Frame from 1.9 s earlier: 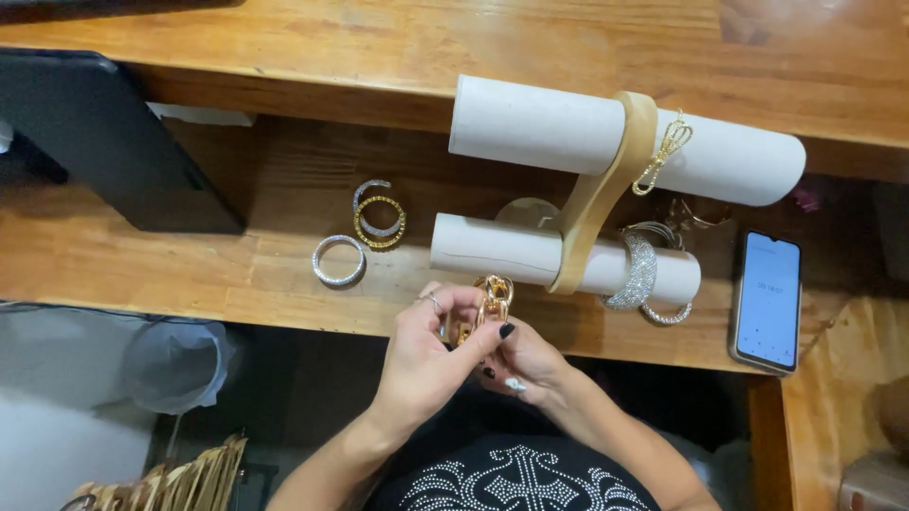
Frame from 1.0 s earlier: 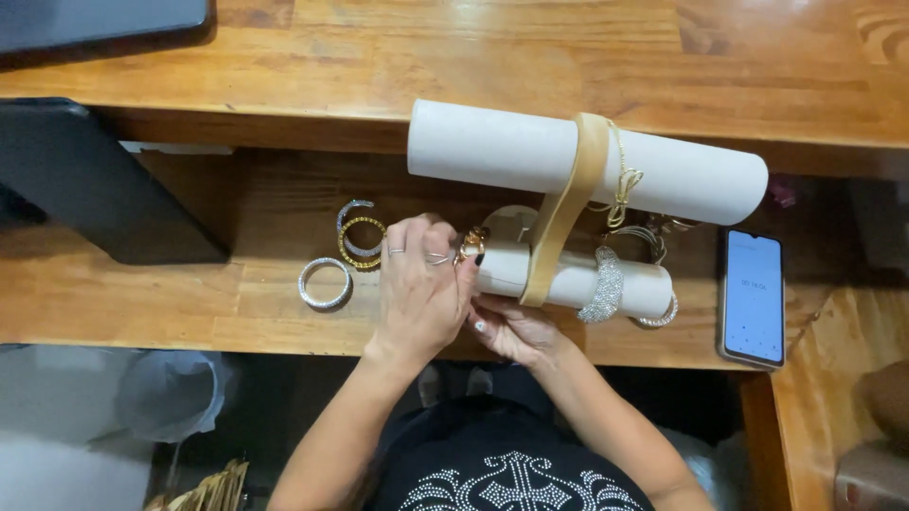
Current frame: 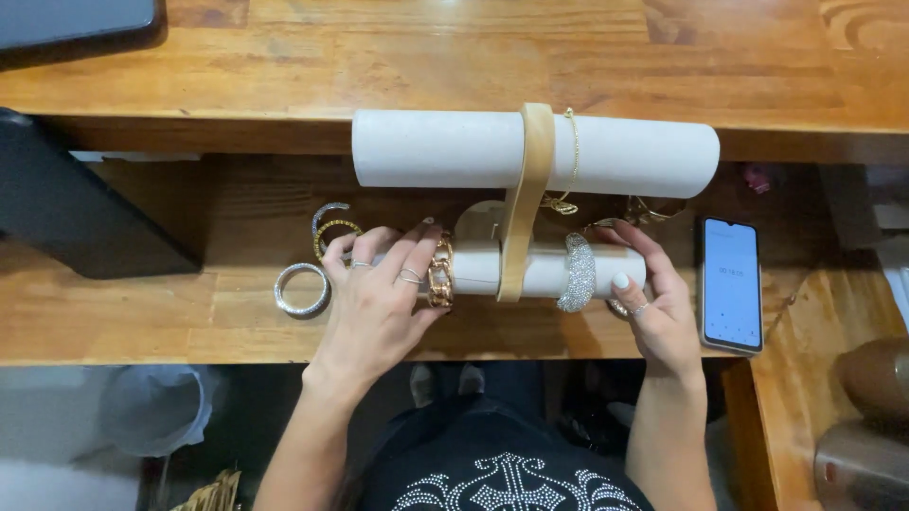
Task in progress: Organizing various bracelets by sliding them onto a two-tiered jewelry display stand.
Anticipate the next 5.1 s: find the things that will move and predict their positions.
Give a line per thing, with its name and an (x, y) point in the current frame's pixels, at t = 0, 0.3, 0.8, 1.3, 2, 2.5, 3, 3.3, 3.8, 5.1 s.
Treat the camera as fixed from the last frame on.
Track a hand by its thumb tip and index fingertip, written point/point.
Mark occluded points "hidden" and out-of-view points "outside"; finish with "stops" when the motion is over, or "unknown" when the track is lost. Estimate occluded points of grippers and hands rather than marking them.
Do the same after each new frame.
gold chain-link bracelet: (440, 271) (464, 272) stops
wide hammered gold cuff: (656, 210) (656, 210) (656, 210) (725, 222) (704, 163) (618, 161) (605, 159) stops
gold rhinestone bracelet: (338, 241) (338, 241) (338, 241) (338, 241) (338, 241) (338, 241) (338, 241) (334, 236) (352, 164) (468, 156)
left hand: (438, 305)/(435, 234) (473, 316)/(458, 236) (452, 323)/(398, 228) (406, 305)/(378, 230) (404, 290)/(389, 232) (407, 290)/(387, 228) (355, 278)/(335, 253) (343, 255)/(336, 254) (350, 187)/(337, 185) (483, 227)/(468, 96)
right hand: (618, 279)/(617, 225) (621, 277)/(617, 223) (684, 226)/(692, 210) (751, 227)/(759, 224) (726, 189)/(765, 171) (611, 209)/(645, 133) (657, 240)/(733, 180) (648, 263)/(702, 194) (618, 219)/(644, 150) (611, 207)/(626, 155)

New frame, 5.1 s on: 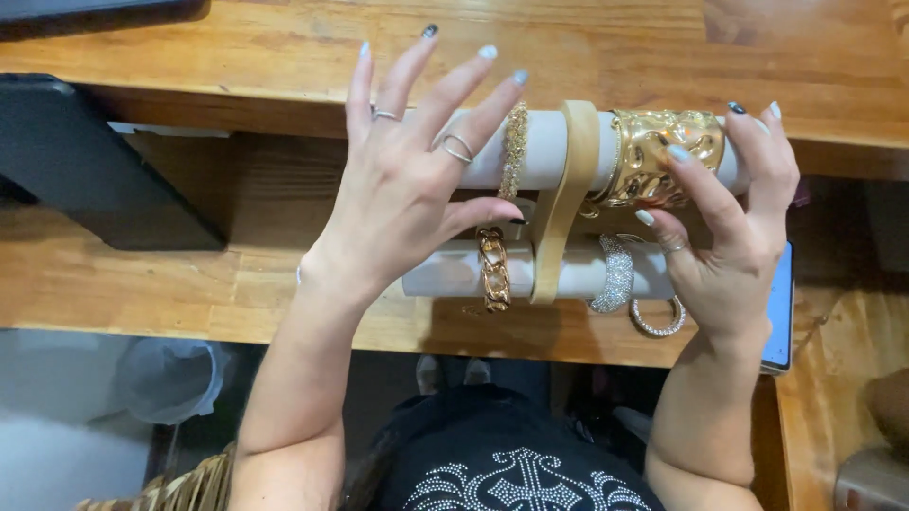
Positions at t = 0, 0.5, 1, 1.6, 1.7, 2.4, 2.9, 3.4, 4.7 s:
open silver rhinestone cuff: hidden (361, 214) (344, 199) (406, 151) (408, 150) (409, 156) (407, 153) (407, 155) (390, 155)
left hand: (515, 224)/(517, 87) (374, 237)/(342, 191) (354, 212)/(335, 173) (424, 230)/(391, 97) (427, 228)/(397, 96) (437, 219)/(417, 96) (434, 211)/(411, 97) (444, 234)/(393, 88) (407, 204)/(391, 94)
right hand: (655, 213)/(676, 158) (679, 219)/(748, 155) (673, 215)/(730, 150) (665, 206)/(696, 158) (664, 208)/(694, 156) (654, 209)/(686, 154) (652, 212)/(685, 155) (669, 207)/(714, 152) (669, 198)/(713, 139)

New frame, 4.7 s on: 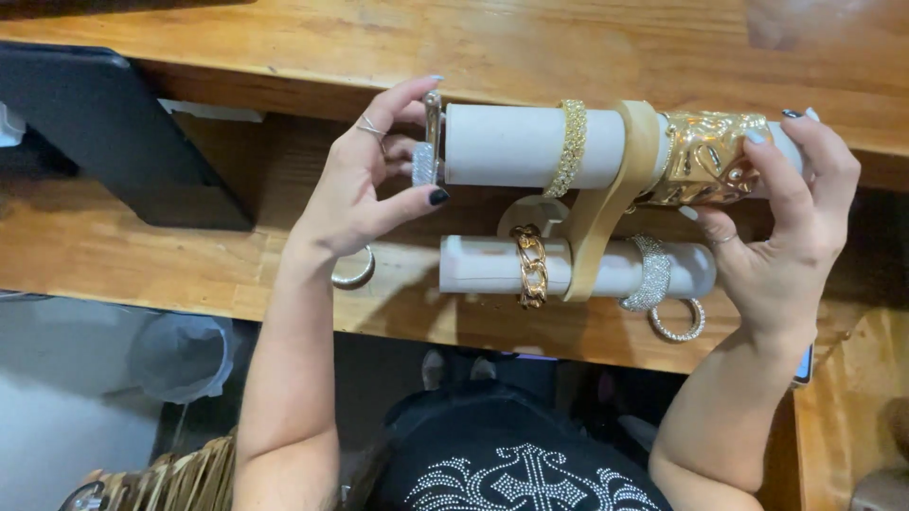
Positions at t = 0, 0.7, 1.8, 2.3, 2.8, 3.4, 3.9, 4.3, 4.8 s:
open silver rhinestone cuff: (429, 143) (466, 132) (472, 135) (466, 143) stops
silver rhinestone band bracelet: (349, 264) (349, 264) (349, 264) (348, 262) (347, 261) (417, 260) (448, 262) (467, 249) (480, 259)
left hand: (443, 192)/(433, 84) (493, 160)/(450, 78) (490, 142)/(434, 75) (391, 182)/(349, 103) (375, 275)/(361, 233) (402, 263)/(415, 215) (455, 292)/(449, 218) (472, 284)/(469, 216) (483, 296)/(478, 227)
right hand: (701, 200)/(751, 142) (706, 207)/(753, 152) (707, 194)/(753, 151) (697, 217)/(775, 146) (745, 272)/(829, 235) (663, 291)/(665, 243) (671, 294)/(662, 255) (670, 298)/(663, 260) (666, 295)/(664, 251)

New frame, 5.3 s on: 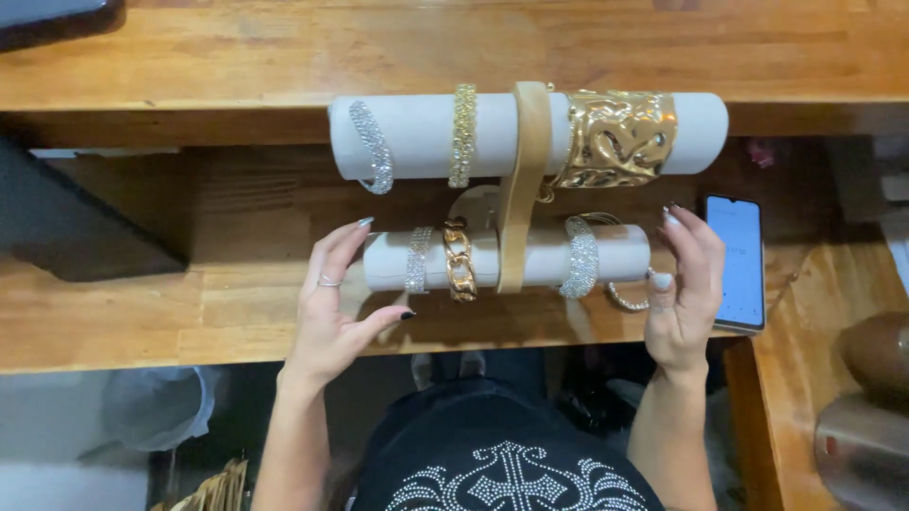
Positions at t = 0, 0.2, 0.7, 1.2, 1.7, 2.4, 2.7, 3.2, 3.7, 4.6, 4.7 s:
open silver rhinestone cuff: (369, 145) (369, 145) (369, 145) (369, 145) (369, 145) (369, 145) (369, 145) (369, 145) (368, 149) (389, 152) (391, 157)
gold knot bracelet: (598, 226) (598, 226) (660, 236) (636, 260) (629, 260) (616, 264) stops
pearl and crystal bracelet: (631, 290) (631, 290) (631, 290) (631, 290) (631, 290) (631, 290) (631, 290) (659, 278) (712, 131) (698, 137) (700, 138)
left hand: (412, 308)/(367, 224) (404, 306)/(358, 223) (388, 294)/(356, 229) (385, 286)/(370, 234) (388, 286)/(375, 235) (384, 282)/(371, 230) (386, 291)/(359, 229) (327, 241)/(271, 164) (356, 169)/(337, 106) (410, 193)/(356, 91) (419, 198)/(360, 89)
right hand: (667, 275)/(673, 219) (669, 256)/(674, 232) (663, 249)/(672, 231) (618, 259)/(646, 211) (599, 304)/(632, 232) (633, 200)/(588, 216) (668, 265)/(664, 217) (638, 279)/(666, 243) (734, 149)/(736, 73) (667, 175)/(698, 93) (663, 176)/(699, 90)

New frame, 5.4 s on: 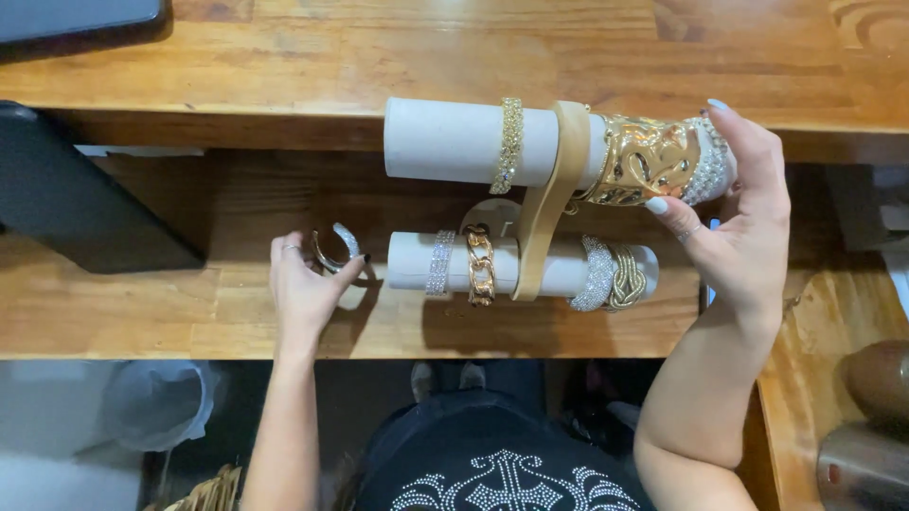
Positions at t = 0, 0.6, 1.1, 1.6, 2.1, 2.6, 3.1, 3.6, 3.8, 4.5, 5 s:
silver rhinestone band bracelet: (440, 263) (440, 263) (444, 265) (438, 270) (434, 269) (368, 266) (400, 286) hidden hidden hidden hidden
gold knot bracelet: (626, 278) (626, 278) (636, 280) (650, 266) (609, 235) stops
wide silver rhinestone bangle: (596, 275) (596, 275) (596, 275) (596, 275) (596, 275) (595, 280) (595, 282) (597, 277) (600, 276) (649, 284) (637, 311)
left hand: (360, 257)/(310, 236) (328, 259)/(299, 224) (454, 304)/(458, 258) (440, 292)/(446, 259) (440, 293)/(445, 255) (390, 292)/(362, 249) (411, 310)/(389, 262) (495, 327)/(463, 264) (478, 298)/(483, 248) (462, 303)/(471, 248) (459, 300)/(471, 248)
right hand: (655, 197)/(712, 111) (767, 229)/(837, 184) (604, 311)/(621, 246) (623, 287)/(660, 241) (652, 298)/(698, 253) (568, 306)/(592, 246) (570, 317)/(591, 245) (571, 309)/(598, 247) (573, 309)/(599, 245) (610, 314)/(647, 247) (608, 332)/(666, 285)

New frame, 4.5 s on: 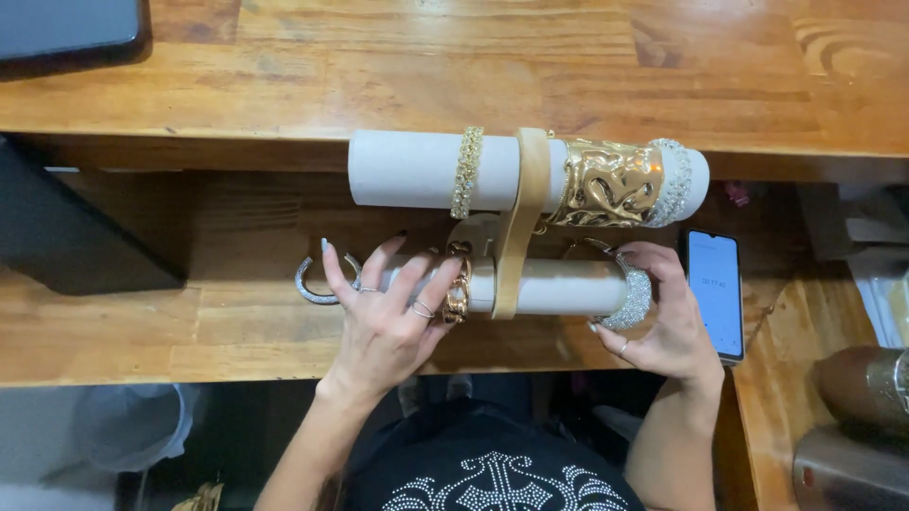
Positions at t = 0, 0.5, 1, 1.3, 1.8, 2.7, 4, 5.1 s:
gold chain-link bracelet: (457, 284) (458, 281) (460, 283) (466, 284) (441, 284) (347, 283) hidden hidden
pearl and crystal bracelet: (673, 182) (673, 182) (673, 182) (673, 182) (673, 182) (673, 182) (718, 181) (642, 292)
wide silver rhinestone bangle: (631, 294) (620, 319) (595, 304) stops
left hand: (448, 315)/(456, 261) (444, 312)/(455, 261) (480, 323)/(458, 258) (473, 315)/(471, 266) (445, 308)/(440, 265) (364, 315)/(327, 264) (479, 213)/(487, 128) (485, 214)/(508, 122)
right hand: (594, 323)/(628, 258) (592, 340)/(647, 292) (588, 327)/(639, 275) (556, 340)/(579, 307) (501, 313)/(495, 274) (514, 312)/(500, 277) (680, 212)/(724, 134) (649, 301)/(722, 246)

